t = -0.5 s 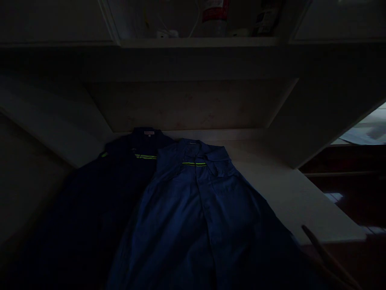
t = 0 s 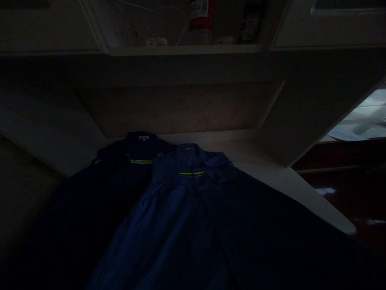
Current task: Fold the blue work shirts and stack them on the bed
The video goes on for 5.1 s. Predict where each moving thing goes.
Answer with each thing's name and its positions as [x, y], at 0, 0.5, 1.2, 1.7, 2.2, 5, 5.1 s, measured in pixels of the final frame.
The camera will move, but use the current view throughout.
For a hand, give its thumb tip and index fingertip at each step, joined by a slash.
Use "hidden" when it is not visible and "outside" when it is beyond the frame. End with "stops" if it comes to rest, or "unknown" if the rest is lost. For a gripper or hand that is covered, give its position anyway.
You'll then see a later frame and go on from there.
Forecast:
lighter blue work shirt: [198, 204] [196, 174] [207, 166] [235, 158] [254, 154] stops

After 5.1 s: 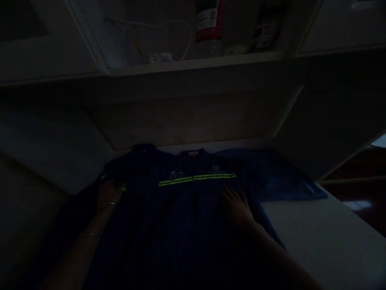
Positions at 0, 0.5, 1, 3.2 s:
navy shirt with thin reflective stripes: hidden [195, 211] [199, 211] [208, 211]
right hand: [222, 200]/[219, 191] [255, 169]/[263, 172] [268, 174]/[269, 173] [242, 170]/[241, 169]

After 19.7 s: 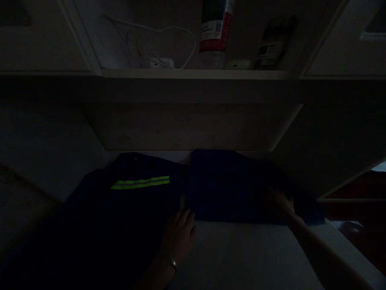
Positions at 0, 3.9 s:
navy shirt with wide reflective stripes: [121, 222] [161, 238]
left hand: [193, 227]/[193, 214] [81, 199]/[83, 194]
right hand: [263, 194]/[262, 188] [231, 186]/[227, 191]

